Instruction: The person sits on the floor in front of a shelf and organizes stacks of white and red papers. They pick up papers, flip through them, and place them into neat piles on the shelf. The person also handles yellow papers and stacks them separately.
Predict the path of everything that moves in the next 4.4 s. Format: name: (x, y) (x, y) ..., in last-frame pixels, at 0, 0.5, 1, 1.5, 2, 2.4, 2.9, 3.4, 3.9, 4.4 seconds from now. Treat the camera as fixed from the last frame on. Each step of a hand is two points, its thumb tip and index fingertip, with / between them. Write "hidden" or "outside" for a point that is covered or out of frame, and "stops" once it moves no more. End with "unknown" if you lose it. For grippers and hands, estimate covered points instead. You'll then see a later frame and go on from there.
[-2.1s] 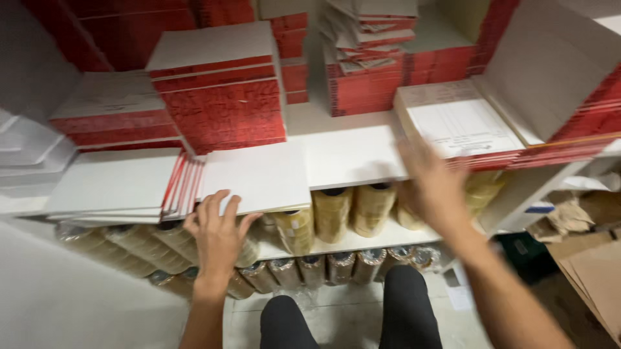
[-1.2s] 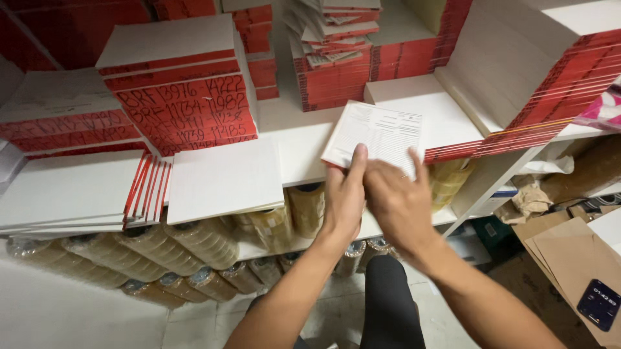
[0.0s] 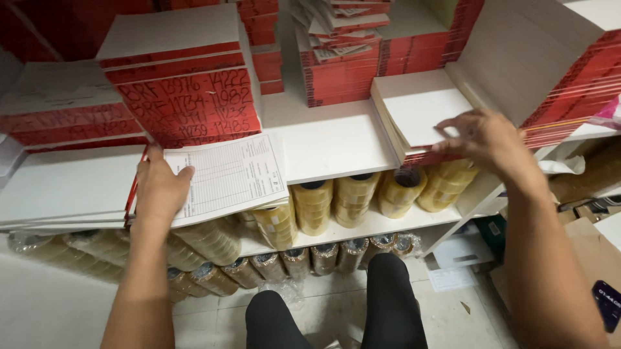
blank white pad with red binding: (425, 107) (357, 119) (230, 173) (218, 181) (215, 182) (215, 182) hidden hidden hidden hidden
blank white pad with red binding: hidden (426, 109) (426, 109) (415, 104) (290, 157) (255, 176) (216, 193) (218, 172) (224, 172) (224, 172)
left hand: (189, 170)/(159, 154) (319, 191)/(316, 165) (191, 162)/(194, 163) (180, 181)/(157, 165) (348, 226)/(348, 215) (314, 240)/(269, 185) (182, 240)/(175, 230) (189, 210)/(169, 207) (245, 210)/(219, 198) (411, 170)/(408, 167)
right hand: (433, 153)/(439, 135) (381, 146)/(377, 145) (359, 186)/(366, 160) (446, 130)/(442, 123) (328, 188)/(318, 187) (269, 236)/(253, 202) (267, 229)/(248, 204) (247, 215)/(238, 185) (432, 171)/(432, 128) (439, 142)/(433, 139)

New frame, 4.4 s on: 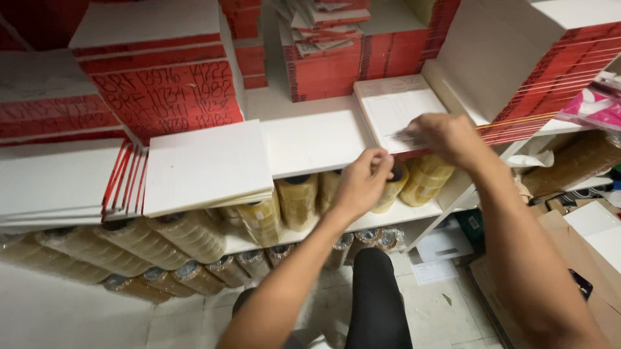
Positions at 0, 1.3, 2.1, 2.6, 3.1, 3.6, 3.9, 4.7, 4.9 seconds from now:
printed form pad with red binding: (403, 113) (208, 178) (193, 171) (193, 171) hidden hidden hidden hidden hidden
white and yellow pad with red binding: hidden (409, 114) (368, 105) (239, 159) (191, 183) (203, 175) (202, 171) (202, 171) hidden
blank white pad with red binding: hidden hidden (384, 112) (384, 112) (384, 112) (393, 113) (394, 108) (159, 159) (192, 176)
left hand: (392, 164)/(390, 162) (171, 159)/(177, 155) (248, 208)/(226, 156) (258, 189)/(239, 181) (155, 211)/(127, 205) (168, 214)/(116, 220) (164, 227)/(107, 231) (234, 177)/(218, 169) (182, 191)/(165, 188)
right hand: (420, 138)/(414, 135) (415, 172)/(419, 139) (394, 116)/(394, 111) (195, 212)/(202, 189) (355, 188)/(360, 156) (417, 159)/(413, 139) (425, 126)/(427, 123) (169, 167)/(170, 139) (288, 178)/(284, 154)

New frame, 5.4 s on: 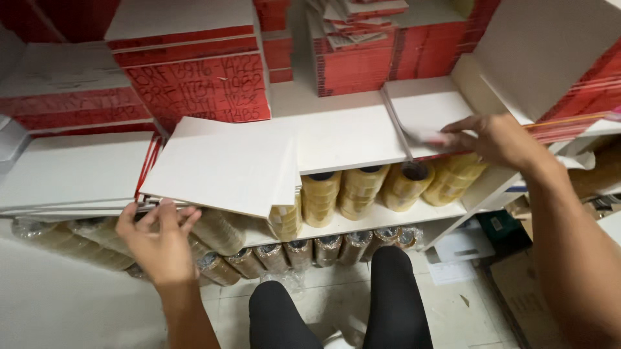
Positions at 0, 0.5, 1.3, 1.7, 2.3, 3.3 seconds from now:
blank white pad with red binding: (432, 114) (355, 137) (210, 163) (213, 164) (213, 164) hidden
blank white pad with red binding: hidden (455, 130) (433, 121) (428, 104) (247, 153) (208, 154)
printed form pad with red binding: hidden hidden hidden (437, 134) (437, 134) (426, 118)
left hand: (167, 207)/(135, 210) (371, 196)/(334, 154) (188, 184)/(124, 210) (283, 185)/(242, 165) (239, 163)/(261, 173) (137, 175)/(150, 148)
right hand: (450, 148)/(447, 137) (366, 101)/(384, 134) (455, 156)/(456, 151) (459, 115)/(457, 117) (269, 200)/(266, 164) (452, 161)/(443, 141)

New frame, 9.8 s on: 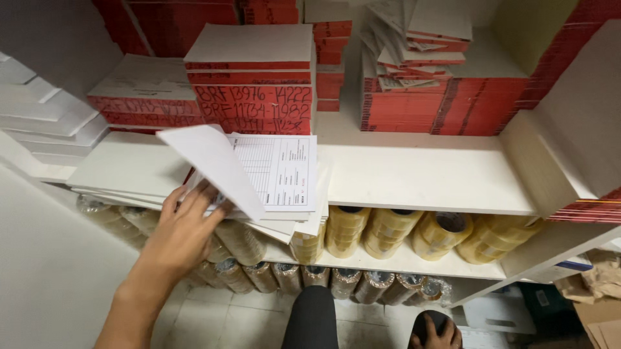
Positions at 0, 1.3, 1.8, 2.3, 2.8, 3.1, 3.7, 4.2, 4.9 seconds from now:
printed form pad with red binding: (252, 174) (235, 174) (225, 186) (239, 179) (237, 178) (239, 172) stops
small white pad with red binding: outside outside outside outside outside outside outside outside (389, 169)
left hand: (200, 242)/(226, 214) (197, 234)/(221, 215) (247, 245)/(262, 189) (300, 152)/(294, 164) (243, 260)/(292, 208) (294, 242)/(302, 183) (447, 211)/(451, 199) (406, 197)/(405, 184) (390, 170)/(374, 152)
right hand: (409, 335)/(427, 311) (407, 335)/(426, 313) (406, 335)/(424, 310) (409, 336)/(427, 311) (405, 333)/(424, 309) (411, 340)/(427, 314) outside outside (406, 236)/(402, 216)

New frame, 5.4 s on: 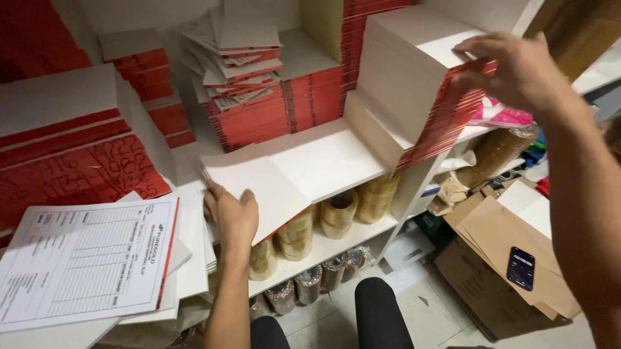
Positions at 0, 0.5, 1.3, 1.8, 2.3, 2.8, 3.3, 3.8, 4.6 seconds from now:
small white pad with red binding: (427, 34) (358, 90) (253, 176) (244, 190) (238, 194) hidden hidden hidden hidden
small white pad with red binding: hidden hidden (428, 41) (428, 41) (427, 30) (243, 191) (249, 187) (247, 185) hidden
small white pad with red binding: hidden hidden hidden hidden hidden (426, 46) (426, 46) (426, 33) (254, 189)
left hand: (245, 197)/(206, 189) (297, 214)/(269, 184) (274, 233)/(247, 229) (275, 241)/(258, 225) (295, 228)/(268, 207) (250, 187)/(217, 180) (274, 233)/(262, 203) (279, 217)/(261, 195) (290, 227)/(268, 192)

